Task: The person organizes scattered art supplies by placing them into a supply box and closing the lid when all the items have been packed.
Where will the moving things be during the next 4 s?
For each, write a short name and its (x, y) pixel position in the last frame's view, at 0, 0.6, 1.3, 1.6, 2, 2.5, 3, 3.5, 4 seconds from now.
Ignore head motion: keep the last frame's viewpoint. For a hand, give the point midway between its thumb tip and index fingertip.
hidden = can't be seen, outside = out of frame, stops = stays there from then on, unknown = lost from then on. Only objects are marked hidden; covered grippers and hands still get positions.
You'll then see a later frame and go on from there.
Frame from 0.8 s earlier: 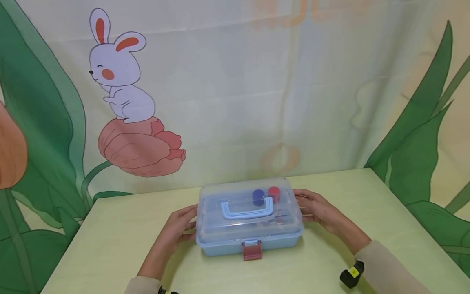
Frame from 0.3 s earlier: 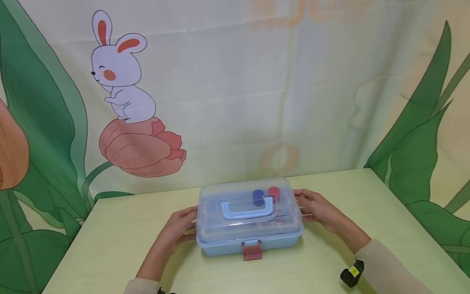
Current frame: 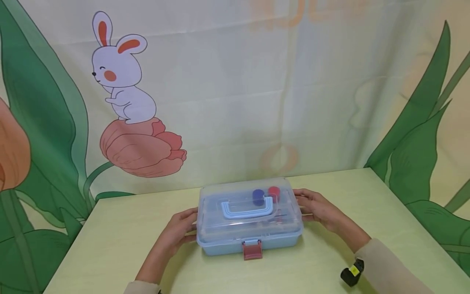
right hand: (280, 189) (280, 189) (280, 189) (280, 190) (280, 190) (289, 184) (270, 225) (248, 252) (245, 256)

